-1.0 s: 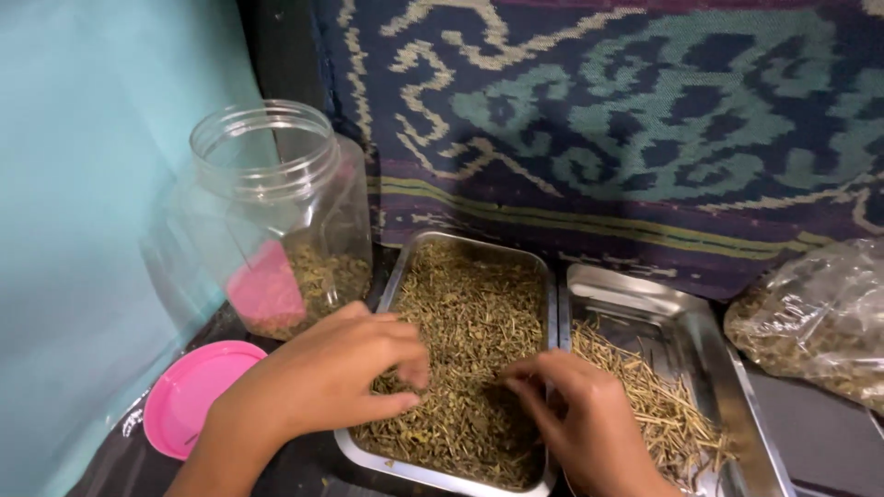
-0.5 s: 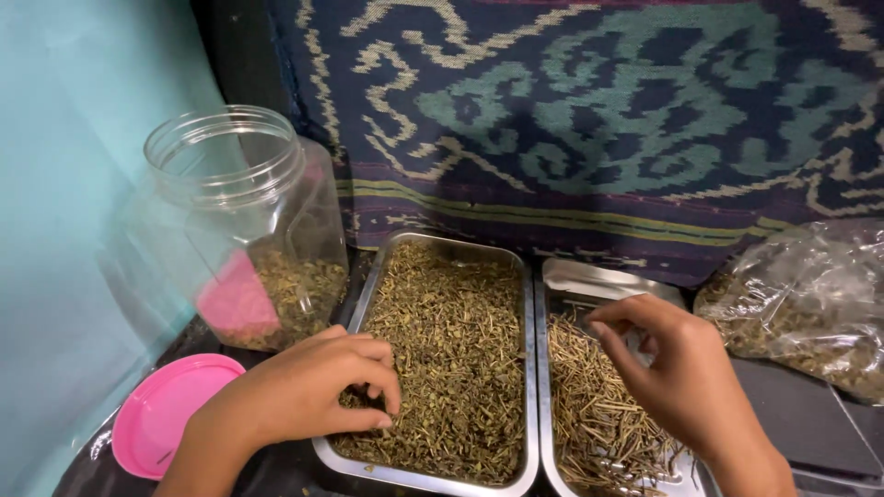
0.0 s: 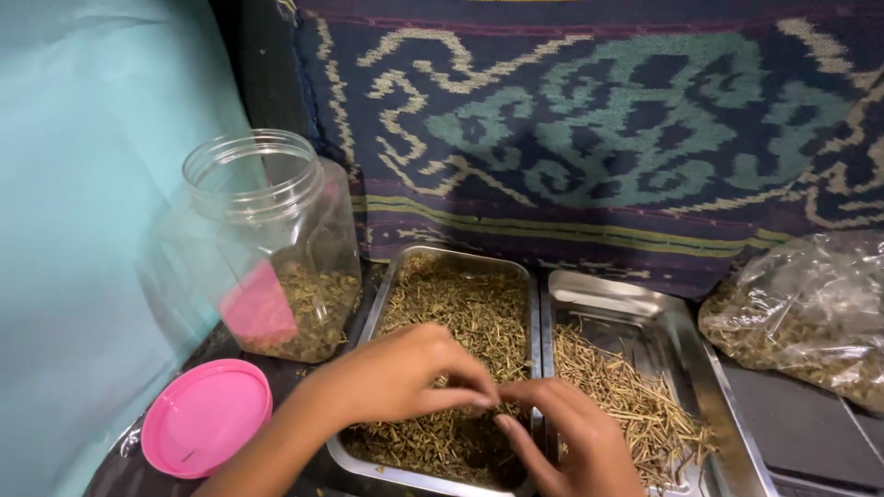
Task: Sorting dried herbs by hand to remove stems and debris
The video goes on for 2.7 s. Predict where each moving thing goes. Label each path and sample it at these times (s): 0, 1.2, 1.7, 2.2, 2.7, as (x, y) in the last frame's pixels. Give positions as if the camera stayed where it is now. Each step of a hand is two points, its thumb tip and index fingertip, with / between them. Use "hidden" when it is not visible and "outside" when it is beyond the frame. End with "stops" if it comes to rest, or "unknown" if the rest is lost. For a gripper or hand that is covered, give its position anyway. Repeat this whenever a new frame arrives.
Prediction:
small dried herb stem: hidden hidden (503, 405) (508, 394) (538, 384)
left hand: (489, 409)/(499, 406) (457, 368)/(442, 368) (456, 358)/(441, 360) (417, 429)/(412, 413) (460, 402)/(460, 393)
right hand: (497, 422)/(497, 394) (599, 381)/(596, 353) (501, 413)/(508, 408) (512, 404)/(514, 394) (540, 396)/(535, 380)

